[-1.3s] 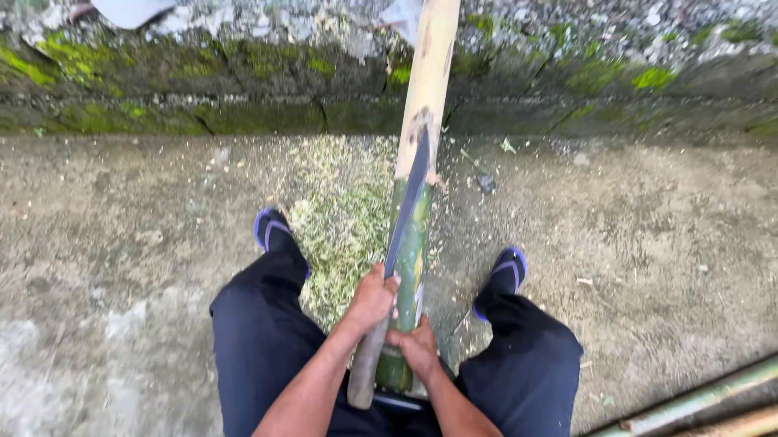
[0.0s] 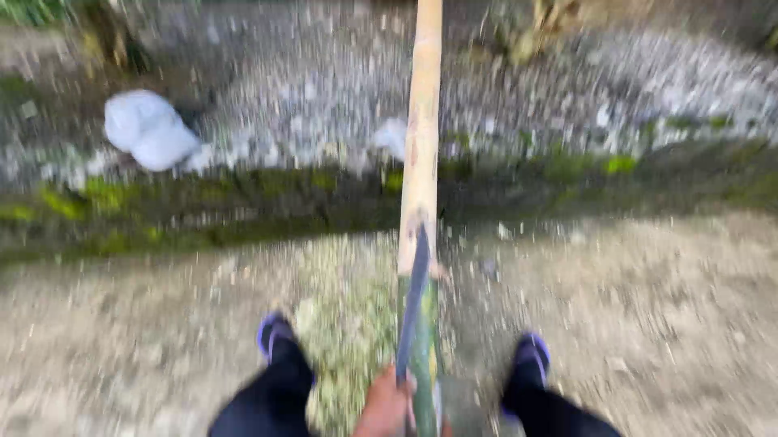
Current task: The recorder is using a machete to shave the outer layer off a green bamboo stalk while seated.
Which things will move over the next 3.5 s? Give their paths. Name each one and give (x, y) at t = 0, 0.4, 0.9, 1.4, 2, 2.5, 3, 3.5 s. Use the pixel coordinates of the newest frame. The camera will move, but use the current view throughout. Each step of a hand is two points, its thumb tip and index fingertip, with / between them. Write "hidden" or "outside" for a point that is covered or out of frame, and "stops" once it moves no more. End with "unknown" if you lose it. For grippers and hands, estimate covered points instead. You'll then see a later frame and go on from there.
machete with wooden handle: (405, 346) (395, 358) stops
partly shaved green bamboo stalk: (419, 218) (407, 271) stops

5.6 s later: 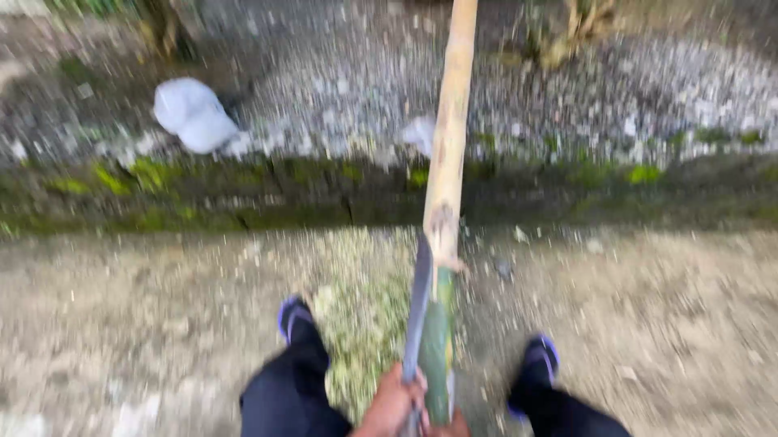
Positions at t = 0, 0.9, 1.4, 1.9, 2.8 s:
machete with wooden handle: (412, 350) (417, 331) (425, 312) (419, 334) (411, 341)
partly shaved green bamboo stalk: (442, 218) hidden hidden (454, 201) (439, 214)
left hand: (420, 380)/(420, 378) (431, 367)/(426, 361) (433, 350)/(429, 346) (432, 369)/(426, 365) (425, 364)/(420, 358)

